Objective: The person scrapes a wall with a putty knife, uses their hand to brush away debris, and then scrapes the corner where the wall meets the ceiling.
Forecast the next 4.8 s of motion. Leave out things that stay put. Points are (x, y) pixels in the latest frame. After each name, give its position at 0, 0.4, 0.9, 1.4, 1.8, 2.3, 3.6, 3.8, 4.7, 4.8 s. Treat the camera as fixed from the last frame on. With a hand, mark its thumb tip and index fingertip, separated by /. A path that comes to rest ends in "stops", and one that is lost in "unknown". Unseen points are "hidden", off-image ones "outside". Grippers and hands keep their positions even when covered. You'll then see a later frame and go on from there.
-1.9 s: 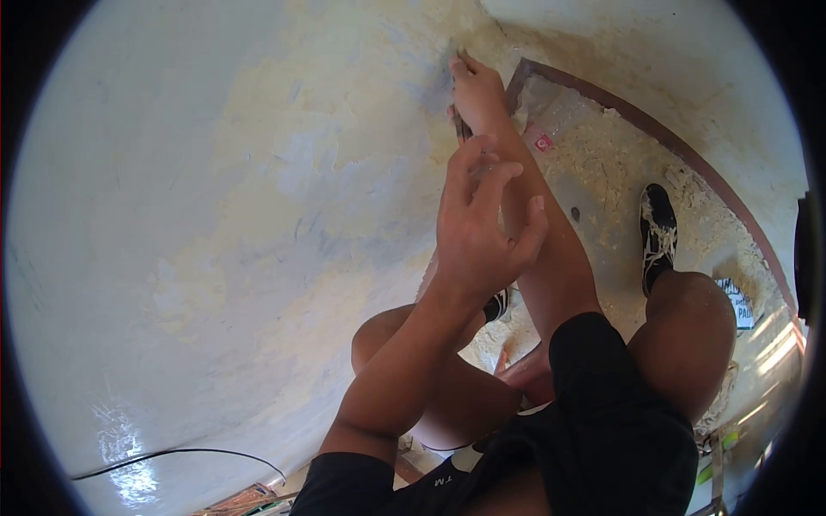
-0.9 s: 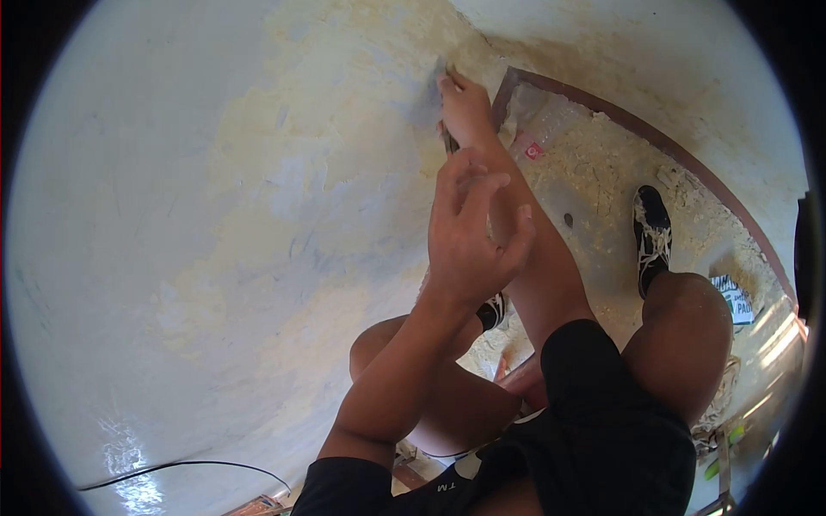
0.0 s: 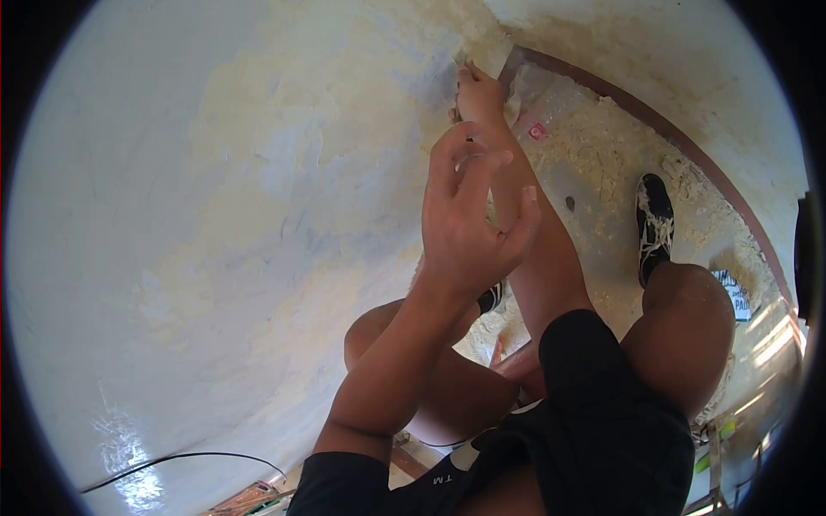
right hand: (459, 69)/(449, 77) (452, 76)/(446, 78) (455, 70)/(446, 76) (459, 63)/(452, 71) (469, 55)/(460, 64) (467, 54)/(460, 66) (461, 85)/(453, 92) (459, 87)/(453, 94) (468, 71)/(464, 84) (469, 75)/(464, 87)

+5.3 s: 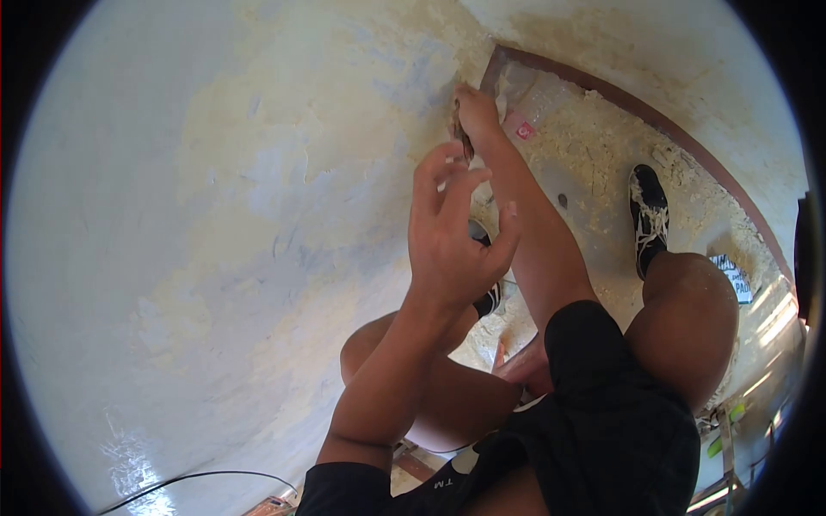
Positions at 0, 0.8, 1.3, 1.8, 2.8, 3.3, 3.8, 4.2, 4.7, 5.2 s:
putty knife: (457, 119) (462, 119) (452, 125) (451, 131) (445, 151) (443, 158) (455, 146) (448, 169) (453, 164) (457, 161)
right hand: (456, 88)/(449, 100) (457, 90)/(451, 103) (452, 96)/(447, 112) (452, 98)/(442, 108) (446, 116)/(444, 131) (443, 128)/(438, 127) (450, 128)/(445, 132) (449, 133)/(443, 141) (451, 141)/(446, 152) (451, 150)/(445, 153)

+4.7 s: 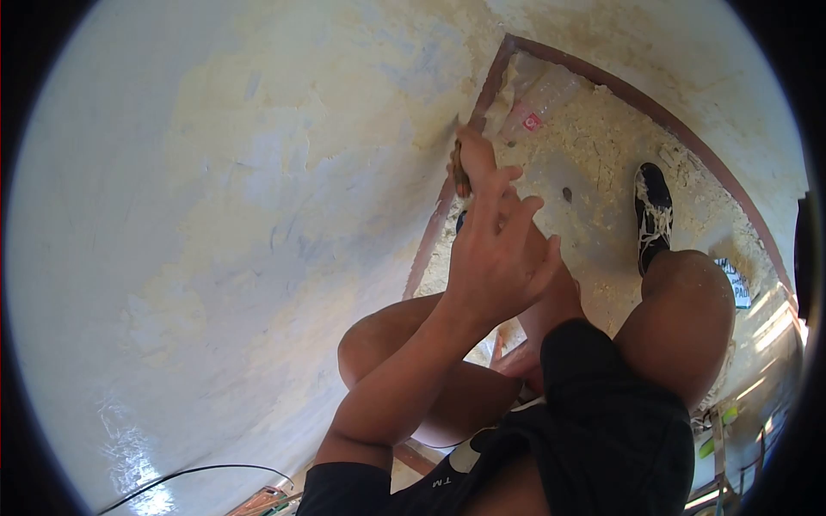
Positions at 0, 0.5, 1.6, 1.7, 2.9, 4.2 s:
putty knife: (458, 154) (461, 150) (471, 121) (464, 131) (461, 122) (469, 127)
left hand: (548, 236)/(539, 202) (556, 234)/(548, 198) (537, 233)/(523, 199) (545, 219)/(531, 182) (542, 224)/(532, 190) (537, 227)/(527, 193)
right hand: (457, 129)/(451, 141) (456, 138)/(450, 141) (469, 90)/(460, 99) (465, 100)/(458, 108) (461, 94)/(456, 102) (473, 99)/(467, 112)

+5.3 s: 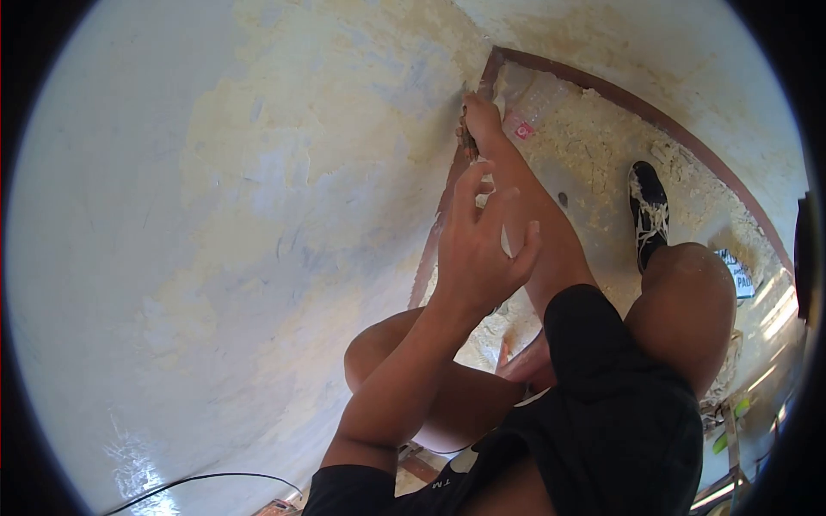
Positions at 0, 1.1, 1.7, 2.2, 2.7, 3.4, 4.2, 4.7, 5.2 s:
putty knife: (465, 121) (465, 117) (460, 118) (462, 112) (455, 112) (456, 109) (454, 107) (455, 111) (449, 115)
left hand: (527, 226)/(516, 194) (514, 236)/(500, 205) (525, 229)/(511, 195) (520, 228)/(504, 195) (529, 225)/(513, 192) (523, 228)/(509, 196) (527, 214)/(517, 182) (522, 223)/(511, 191) (529, 224)/(519, 191)
right hand: (461, 99)/(453, 105) (461, 87)/(455, 92) (458, 89)/(451, 96) (457, 78)/(452, 80) (451, 75)/(446, 81) (458, 61)/(455, 76) (455, 64)/(447, 82) (451, 66)/(449, 84) (448, 72)/(441, 82)

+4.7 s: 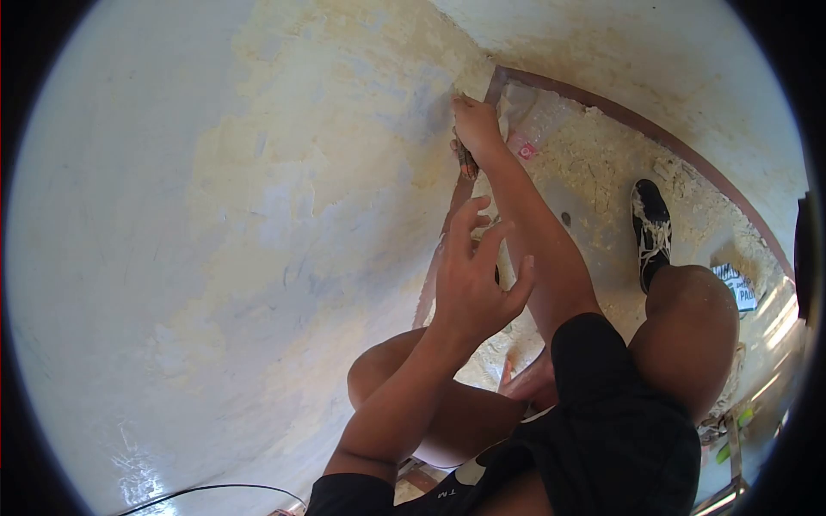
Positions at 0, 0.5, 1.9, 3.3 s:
putty knife: (458, 135) (452, 139) (474, 131) (480, 134)
left hand: (522, 255)/(511, 224) (529, 255)/(520, 225) (517, 263)/(505, 231) (507, 261)/(495, 230)
right hand: (454, 90)/(452, 108) (451, 96)/(444, 106) (469, 100)/(470, 115) (477, 106)/(472, 111)

